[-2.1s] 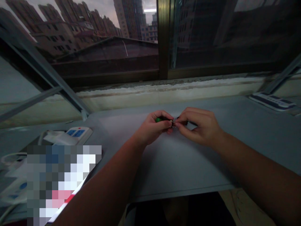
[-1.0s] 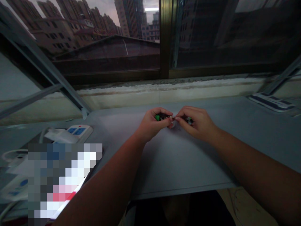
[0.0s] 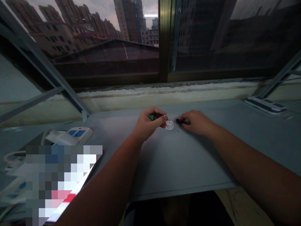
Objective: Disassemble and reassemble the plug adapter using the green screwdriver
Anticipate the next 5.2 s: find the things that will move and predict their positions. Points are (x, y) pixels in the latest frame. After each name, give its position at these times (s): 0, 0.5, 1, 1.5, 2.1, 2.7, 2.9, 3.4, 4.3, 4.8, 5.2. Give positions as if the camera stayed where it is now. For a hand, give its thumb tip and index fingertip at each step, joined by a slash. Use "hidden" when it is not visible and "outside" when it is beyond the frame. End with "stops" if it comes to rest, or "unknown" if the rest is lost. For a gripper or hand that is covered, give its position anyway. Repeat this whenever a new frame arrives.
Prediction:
black plug adapter body with green label: (156, 117) (159, 119) (158, 118) (160, 122) (164, 125) stops
black plug cover: (180, 121) (179, 111) (179, 113) (179, 111) (167, 122) stops
left hand: (168, 118)/(165, 116) (172, 120)/(168, 117) (170, 119)/(168, 116) (170, 118)/(168, 117) (170, 115)/(173, 118) (172, 123)/(174, 118) (172, 122)/(173, 118) (173, 123)/(174, 119) (174, 124)/(175, 119) (173, 123)/(175, 119) (168, 123)/(170, 120)
right hand: (183, 123)/(179, 122) (181, 115)/(182, 110) (179, 117)/(179, 111) (181, 116)/(181, 107) (173, 127)/(169, 118) (175, 127)/(174, 118) (179, 125)/(177, 117) (179, 123)/(178, 122) (179, 123)/(178, 124) (179, 123)/(177, 123) (180, 126)/(181, 125)

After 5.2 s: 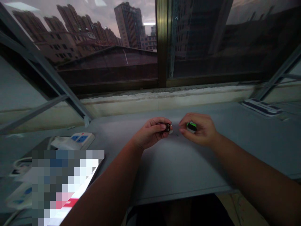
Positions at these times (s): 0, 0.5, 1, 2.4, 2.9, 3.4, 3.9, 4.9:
black plug adapter body with green label: (166, 129) (165, 129) (166, 131) (157, 120) (157, 117) (151, 118) (150, 118) (148, 120)
black plug cover: (166, 127) (166, 127) (166, 129) (156, 118) (155, 115) (153, 116) (150, 117) (148, 118)
left hand: (167, 128)/(169, 124) (167, 129)/(169, 126) (166, 131)/(169, 128) (165, 121)/(160, 115) (163, 117)/(157, 113) (155, 115)/(152, 114) (157, 118)/(150, 114) (147, 115)/(150, 114)
right hand: (179, 130)/(179, 129) (171, 135)/(172, 135) (172, 136)/(175, 135) unknown

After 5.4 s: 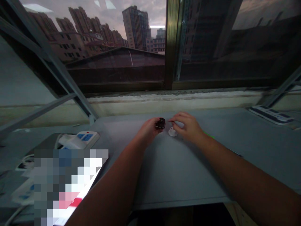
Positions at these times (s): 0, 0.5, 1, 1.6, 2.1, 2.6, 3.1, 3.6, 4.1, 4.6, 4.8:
black plug adapter body with green label: (160, 124) (169, 131) (170, 133) (168, 127) (169, 120) (169, 122) (166, 124) (169, 127) (173, 131) (172, 128) (171, 127)
black plug cover: (160, 122) (169, 130) (170, 131) (169, 125) (168, 120) (168, 123) (166, 123) (168, 125) (173, 129) stops
left hand: (160, 120)/(163, 120) (172, 125)/(173, 127) (173, 126)/(173, 128) (170, 125)/(171, 119) (172, 129)/(172, 115) (173, 130)/(176, 119) (167, 121)/(165, 119) (168, 123)/(169, 122) (176, 136)/(176, 125) (177, 138)/(169, 127) (178, 136)/(169, 126)
right hand: (172, 124)/(168, 122) (174, 127)/(171, 127) (175, 130)/(171, 129) (176, 122)/(174, 125) (176, 120)/(169, 128) (174, 129)/(169, 125) (182, 121)/(180, 118) (180, 121)/(187, 121) (185, 119)/(185, 117) (186, 115)/(188, 114) (182, 120)/(183, 120)

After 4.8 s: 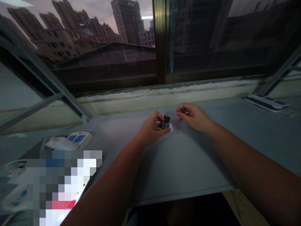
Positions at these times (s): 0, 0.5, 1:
right hand: (176, 114)/(177, 114) (171, 124)/(170, 123) (171, 125)/(167, 124)

